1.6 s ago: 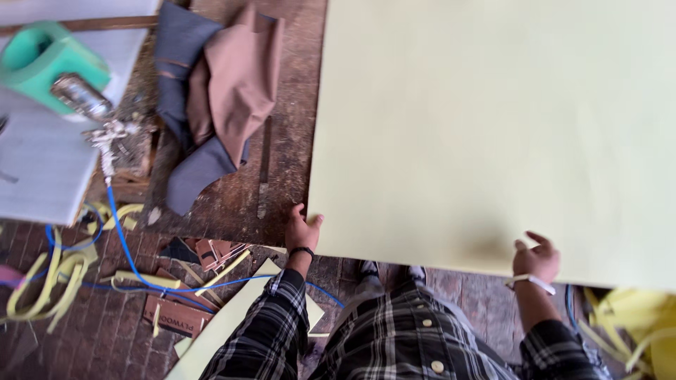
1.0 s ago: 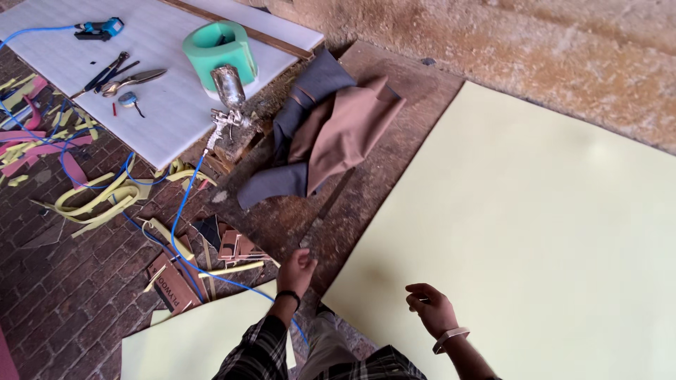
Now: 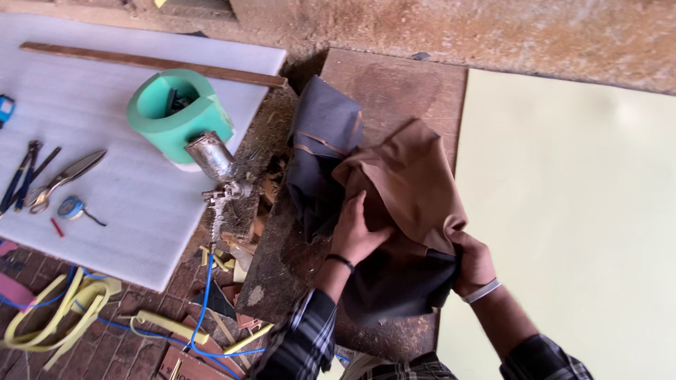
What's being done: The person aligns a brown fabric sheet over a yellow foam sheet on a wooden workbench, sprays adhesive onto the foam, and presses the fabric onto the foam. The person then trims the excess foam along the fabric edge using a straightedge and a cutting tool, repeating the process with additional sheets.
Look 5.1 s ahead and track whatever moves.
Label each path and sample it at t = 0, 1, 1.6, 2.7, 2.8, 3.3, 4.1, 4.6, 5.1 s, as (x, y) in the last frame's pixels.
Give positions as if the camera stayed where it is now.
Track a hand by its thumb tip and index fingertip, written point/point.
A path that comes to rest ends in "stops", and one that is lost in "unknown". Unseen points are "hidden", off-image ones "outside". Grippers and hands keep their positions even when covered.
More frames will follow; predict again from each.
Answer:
brown fabric sheet with grey backing: (401, 216) (572, 254) outside (666, 147) outside (598, 187) (571, 257) (587, 259) (576, 273)
left hand: (386, 227)/(364, 191) (545, 222)/(556, 214) outside (594, 70)/(592, 65) (618, 64)/(627, 51) (493, 191)/(498, 188) (448, 324)/(453, 317) (452, 296)/(447, 304) (427, 329)/(419, 326)
right hand: (453, 233)/(446, 226) outside/(666, 257) outside outside outside outside outside outside outside

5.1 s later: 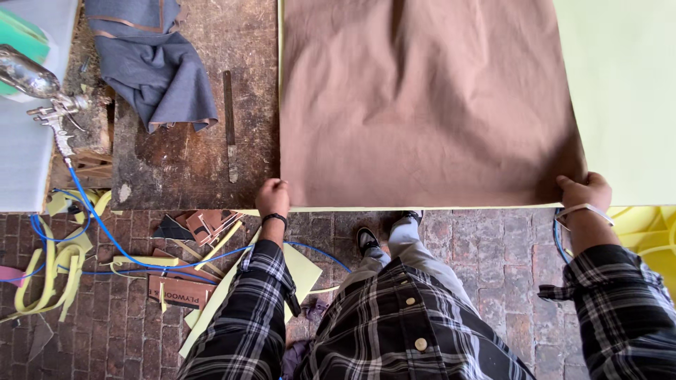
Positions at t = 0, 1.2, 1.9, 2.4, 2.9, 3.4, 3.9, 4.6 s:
brown fabric sheet with grey backing: (423, 84) (422, 90) (420, 84) (420, 84) (419, 79) (429, 101) (427, 102) (422, 101)
left hand: (286, 174)/(281, 175) (282, 190)/(277, 191) (337, 177)/(323, 157) (324, 120)/(301, 96) (329, 126)/(304, 102) (326, 131)/(305, 109) (290, 46)/(289, 48) (293, 39)/(292, 34)
right hand: (557, 170)/(571, 171) (553, 187)/(567, 194) (477, 138)/(475, 131) (370, 49)/(367, 35) (354, 11)/(357, 10) (386, 37)/(389, 25) (420, 10)/outside outside

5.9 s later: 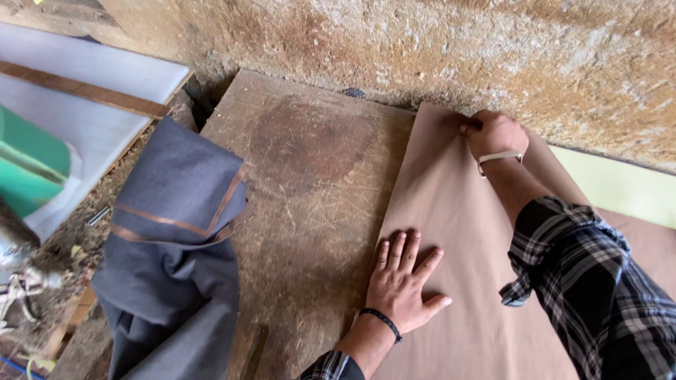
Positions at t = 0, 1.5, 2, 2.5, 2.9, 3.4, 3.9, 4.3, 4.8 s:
brown fabric sheet with grey backing: (491, 290) (514, 324) (507, 305) (513, 306) (526, 365) (526, 365) (526, 365) (526, 365) (491, 357)
left hand: (448, 300)/(437, 248) (460, 161)/(447, 130) (458, 160)/(446, 129) (458, 160)/(445, 129) (465, 158)/(450, 125) (460, 276)/(451, 232) outside outside outside
right hand: (463, 127)/(473, 124) (570, 221)/(575, 210) (651, 164)/(665, 171) (601, 164)/(624, 156) (517, 178)/(545, 152) (507, 222)/(528, 197) outside outside outside

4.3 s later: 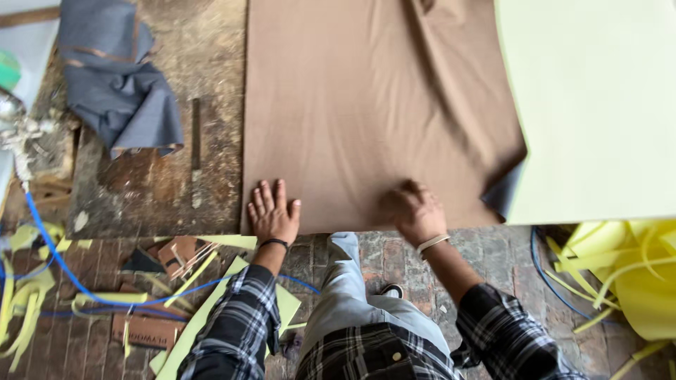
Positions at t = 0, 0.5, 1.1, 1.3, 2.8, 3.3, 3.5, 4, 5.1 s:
brown fabric sheet with grey backing: (375, 84) (362, 100) (355, 99) (354, 98) (367, 94) (352, 90) (350, 79) (340, 60) (365, 52)
left hand: (298, 197)/(279, 173) (360, 174)/(342, 145) (423, 91)/(410, 63) (430, 73)/(414, 47) (500, 207)/(496, 172) (430, 118)/(410, 94) (413, 74)/(390, 52) outside outside
right hand: (399, 213)/(395, 187) (502, 173)/(513, 176) (504, 143)/(513, 138) (488, 86)/(497, 80) (511, 210)/(521, 212) (495, 110)/(497, 99) (474, 39)/(478, 36) outside outside

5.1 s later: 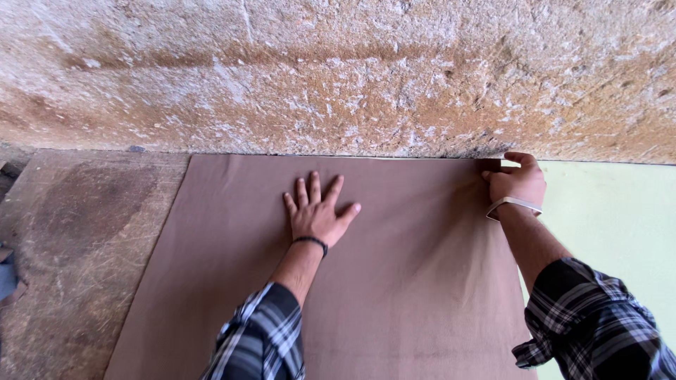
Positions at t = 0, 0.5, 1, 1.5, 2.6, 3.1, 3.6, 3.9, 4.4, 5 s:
brown fabric sheet with grey backing: (333, 301) (296, 310) stops
long flat metal cutting blade: outside outside outside outside outside outside outside outside outside (500, 231)
left hand: (358, 208)/(339, 175) (362, 189)/(340, 160) (404, 332)/(386, 276) (429, 379)/(433, 334) outside outside outside outside outside outside/(446, 353)
right hand: (485, 177)/(507, 160) (348, 304)/(353, 248) (440, 191)/(464, 160) (441, 305)/(480, 272) outside outside outside outside outside (503, 281)/(509, 248)

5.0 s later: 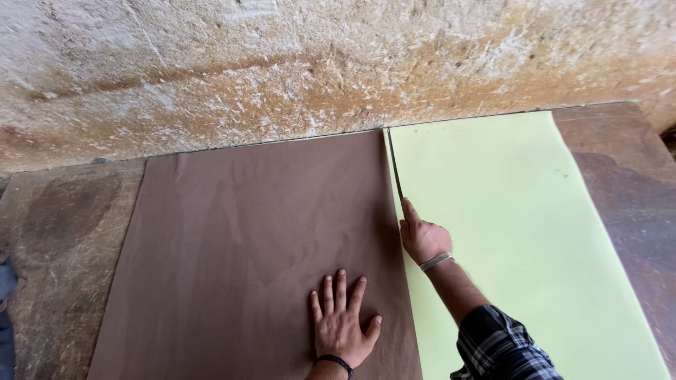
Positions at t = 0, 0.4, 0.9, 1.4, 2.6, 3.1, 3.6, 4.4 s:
long flat metal cutting blade: (398, 185) (394, 185) (396, 183) (397, 198) outside outside outside outside
left hand: (376, 319)/(359, 277) (375, 319)/(358, 279) (376, 318)/(359, 276) (376, 318)/(361, 273) outside outside outside outside
right hand: (404, 222)/(408, 197) (400, 222)/(405, 197) (400, 221)/(404, 197) (403, 237)/(405, 211) outside outside outside outside

